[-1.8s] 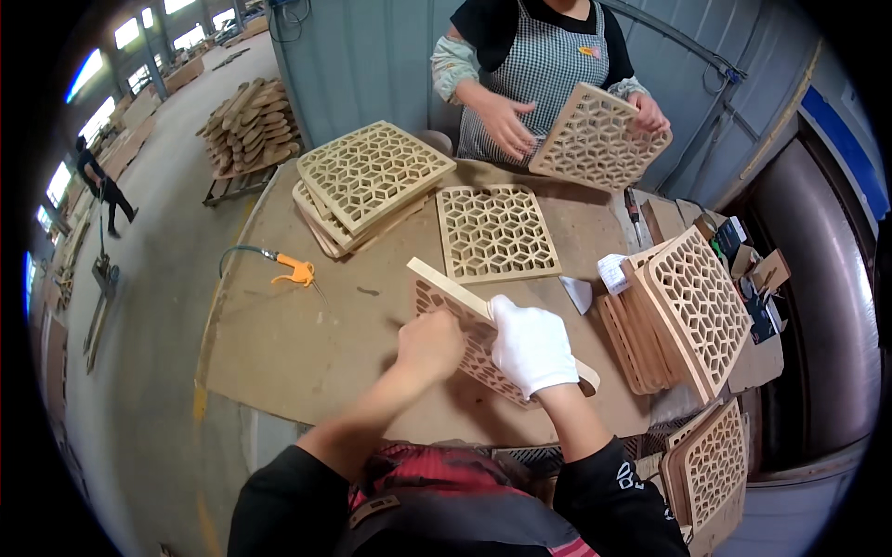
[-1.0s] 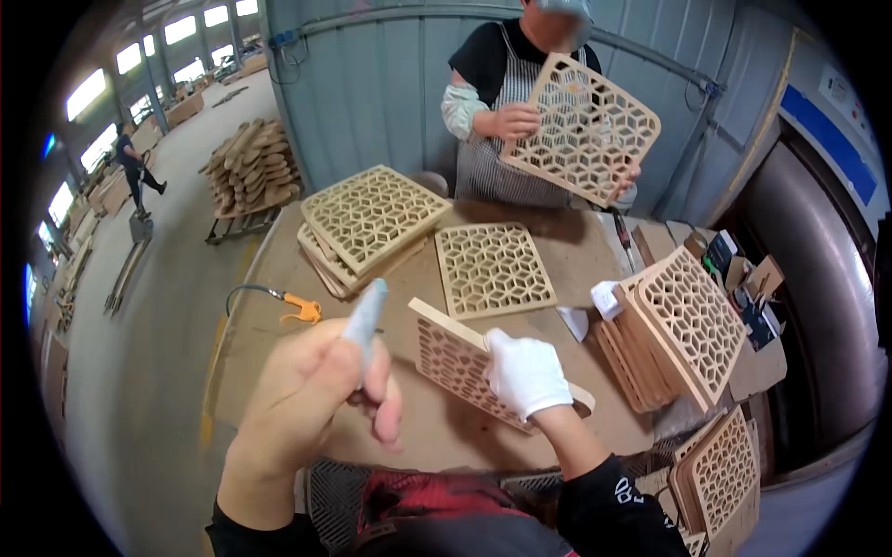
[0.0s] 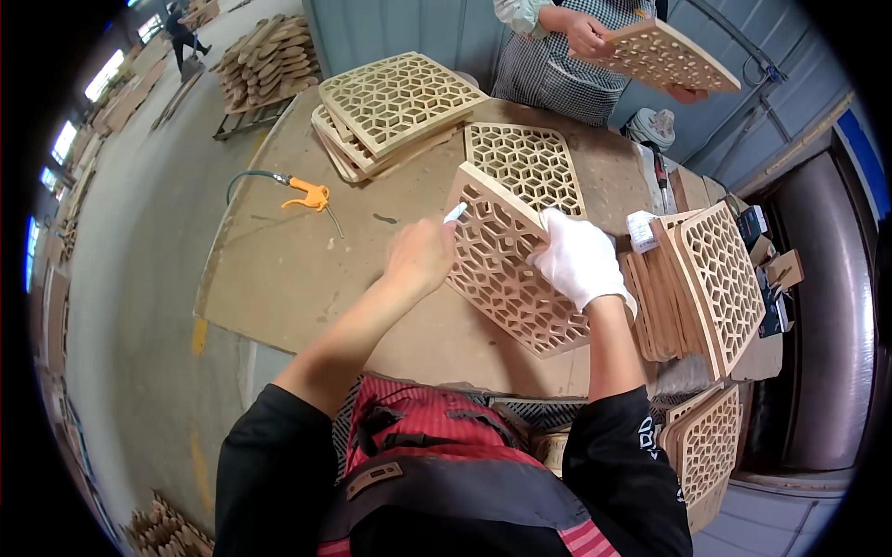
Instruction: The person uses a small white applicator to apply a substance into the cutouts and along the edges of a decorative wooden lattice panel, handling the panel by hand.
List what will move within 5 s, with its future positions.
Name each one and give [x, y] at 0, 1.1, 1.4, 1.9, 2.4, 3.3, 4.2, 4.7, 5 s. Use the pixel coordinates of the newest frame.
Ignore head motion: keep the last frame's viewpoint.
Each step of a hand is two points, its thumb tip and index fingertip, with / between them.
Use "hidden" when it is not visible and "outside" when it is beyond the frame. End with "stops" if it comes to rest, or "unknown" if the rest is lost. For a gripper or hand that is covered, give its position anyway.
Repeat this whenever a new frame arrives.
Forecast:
wooden lattice panel: [519, 267] [515, 275] [518, 274] [514, 271] [512, 274] [501, 274] [492, 248] stops
small white applicator: [454, 214] [464, 230] [465, 229] [455, 218] [457, 221] [447, 218] [422, 227] hidden hidden
left hand: [454, 227]/[446, 240] [463, 232]/[453, 244] [464, 234]/[451, 245] [455, 234]/[446, 237] [458, 231]/[445, 240] [454, 236]/[442, 244] [421, 235]/[419, 250] [430, 215]/[428, 222] [432, 226]/[423, 229]
right hand: [543, 250]/[552, 236] [549, 257]/[551, 248] [549, 257]/[551, 248] [549, 259]/[550, 249] [544, 258]/[546, 249] [536, 262]/[542, 256] [516, 241]/[530, 219] [521, 231]/[526, 225] [522, 237]/[523, 230]

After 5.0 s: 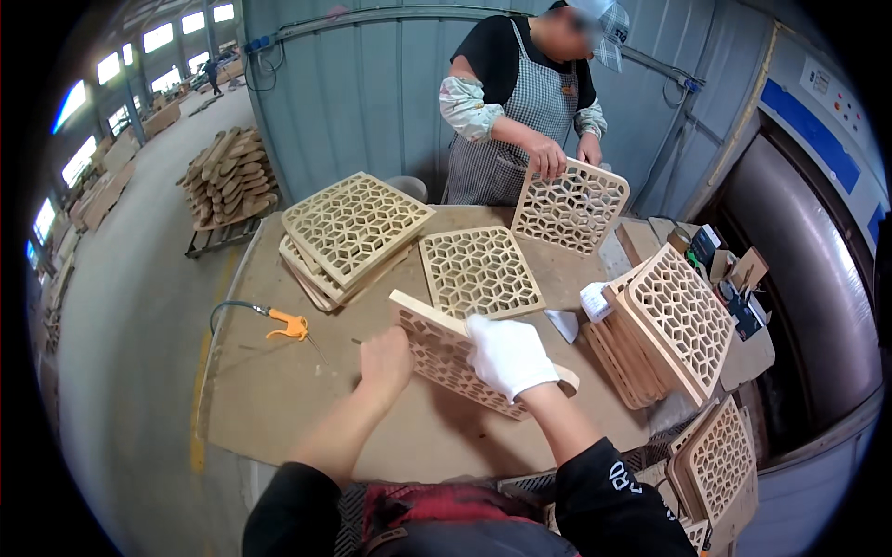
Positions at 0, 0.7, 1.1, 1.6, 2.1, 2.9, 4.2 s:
small white applicator: hidden hidden hidden [407, 327] [410, 341] [412, 336] [442, 358]
left hand: [406, 345]/[399, 348] [408, 345]/[410, 358] [405, 335]/[410, 347] [412, 333]/[403, 350] [408, 352]/[406, 363] [415, 349]/[418, 354] [442, 368]/[449, 381]

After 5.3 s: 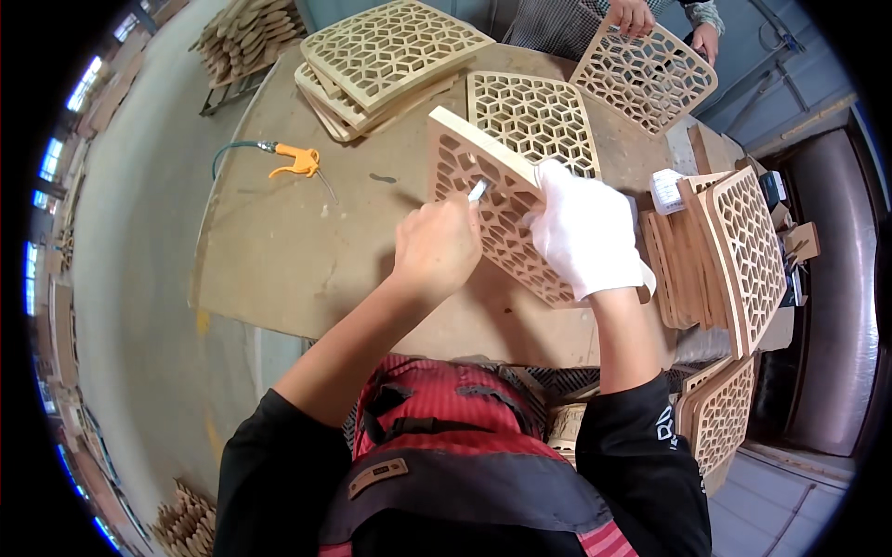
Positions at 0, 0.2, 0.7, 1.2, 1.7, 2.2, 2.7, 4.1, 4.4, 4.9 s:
wooden lattice panel: [510, 217] [514, 215] [515, 217] [511, 218] [520, 206] [538, 205] [545, 215] [545, 222] [544, 219] [534, 227]
small white applicator: [477, 192] [487, 186] [482, 192] [478, 197] [434, 236] [467, 240] [506, 203] [497, 214] stops
left hand: [476, 205]/[464, 220] [493, 201]/[475, 213] [484, 198]/[464, 215] [478, 202]/[457, 221] [431, 249]/[422, 262] [462, 253]/[454, 265] [502, 219]/[493, 219] [497, 225]/[493, 237] [503, 220]/[492, 229] [502, 226]/[501, 247]
right hand: [544, 208]/[552, 191] [554, 204]/[556, 193] [554, 201]/[555, 196] [554, 207]/[555, 199] [556, 192]/[567, 174] [605, 225]/[603, 195] [598, 231]/[602, 219] [593, 234]/[594, 217] [593, 236]/[593, 217] [592, 238]/[594, 225]

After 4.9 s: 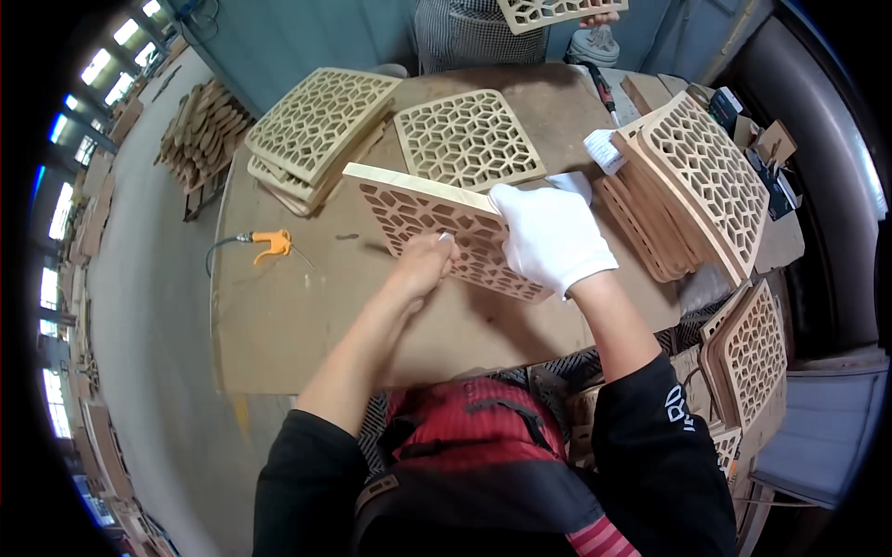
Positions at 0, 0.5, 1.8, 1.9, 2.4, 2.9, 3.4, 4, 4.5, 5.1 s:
wooden lattice panel: [460, 237] [457, 237] [461, 231] [461, 231] [457, 236] [469, 226] [436, 263] [435, 265] [431, 250] [408, 249]
small white applicator: [446, 238] [452, 240] [459, 238] [460, 236] [456, 251] [407, 296] [404, 276] [410, 267] [416, 260] [294, 327]
left hand: [451, 244]/[456, 263] [456, 243]/[462, 264] [453, 263]/[450, 270] [454, 258]/[451, 265] [448, 282]/[445, 286] [406, 305]/[413, 320] [403, 286]/[405, 297] [416, 278]/[418, 290] [417, 267]/[416, 278] [302, 334]/[314, 352]
right hand: [517, 226]/[515, 215] [521, 233]/[517, 215] [527, 220]/[519, 204] [526, 219]/[518, 203] [521, 218]/[516, 198] [521, 209]/[520, 185] [505, 274]/[505, 239] [504, 290]/[509, 257] [498, 264]/[498, 225] [493, 261]/[493, 231]

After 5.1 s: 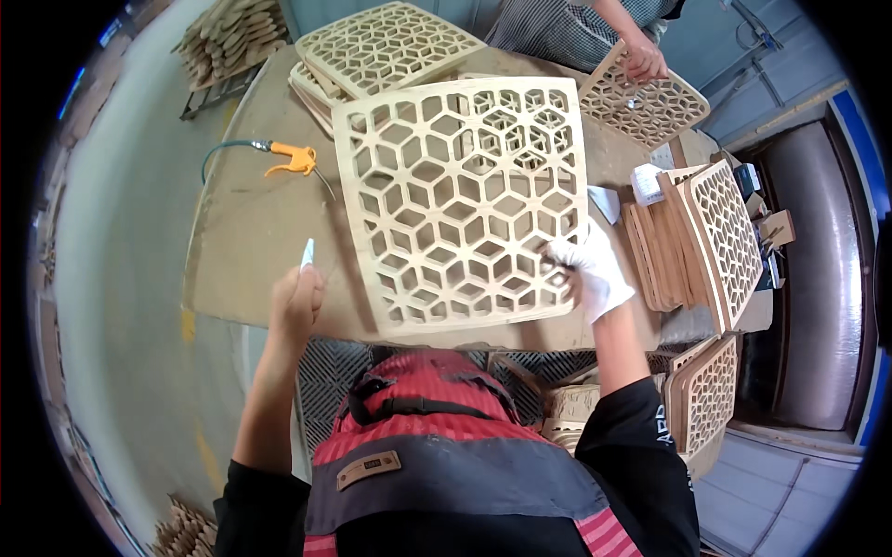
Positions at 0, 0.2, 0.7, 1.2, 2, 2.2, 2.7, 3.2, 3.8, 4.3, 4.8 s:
wooden lattice panel: [466, 209] [459, 189] [454, 202] [465, 212] [452, 244] [452, 246] [448, 255] [442, 255] [446, 252] [456, 255] [557, 241]
small white applicator: [307, 256] [287, 235] [322, 216] [324, 210] [324, 195] [323, 194] [318, 201] [302, 203] [292, 215] [305, 224] [420, 248]
left hand: [314, 267]/[323, 289] [294, 247]/[309, 267] [326, 227]/[342, 240] [326, 225]/[342, 244] [326, 207]/[343, 229] [326, 207]/[342, 231] [320, 213]/[335, 237] [308, 219]/[323, 245] [300, 231]/[313, 258] [311, 240]/[324, 262] [416, 258]/[420, 281]
right hand: [551, 247]/[553, 219] [535, 260]/[544, 229] [525, 281]/[539, 247] [544, 283]/[547, 249] [559, 271]/[540, 263] [558, 274]/[538, 264] [547, 288]/[531, 280] [544, 292]/[529, 290] [540, 302]/[525, 284] [549, 306]/[539, 282] [613, 261]/[620, 230]

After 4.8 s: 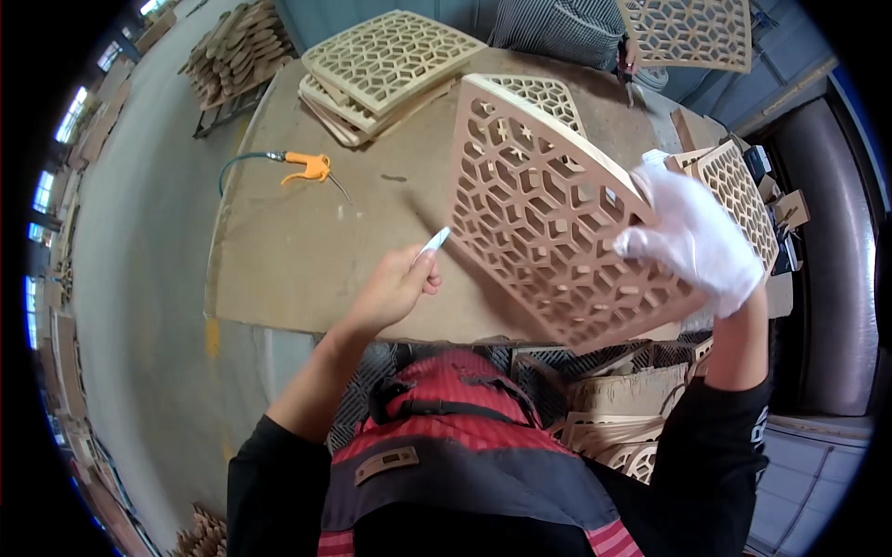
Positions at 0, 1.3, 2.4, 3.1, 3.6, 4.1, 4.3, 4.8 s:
wooden lattice panel: [564, 223] [510, 232] [516, 210] [558, 211] [551, 222] [528, 228] [525, 222] [533, 231]
small white applicator: [435, 242] hidden hidden [443, 228] [378, 214] [363, 226] [369, 228] [395, 229]
left hand: [432, 253]/[437, 275] [463, 214]/[460, 228] [459, 214]/[455, 225] [438, 236]/[435, 252] [377, 225]/[387, 253] [364, 235]/[373, 261] [369, 236]/[377, 262] [389, 239]/[392, 262]
right hand: [621, 238]/[627, 208] [568, 197]/[565, 161] [586, 188]/[582, 151] [649, 178]/[647, 151] [687, 236]/[689, 217] [682, 240]/[682, 218] [680, 241]/[682, 216] [664, 263]/[684, 228]

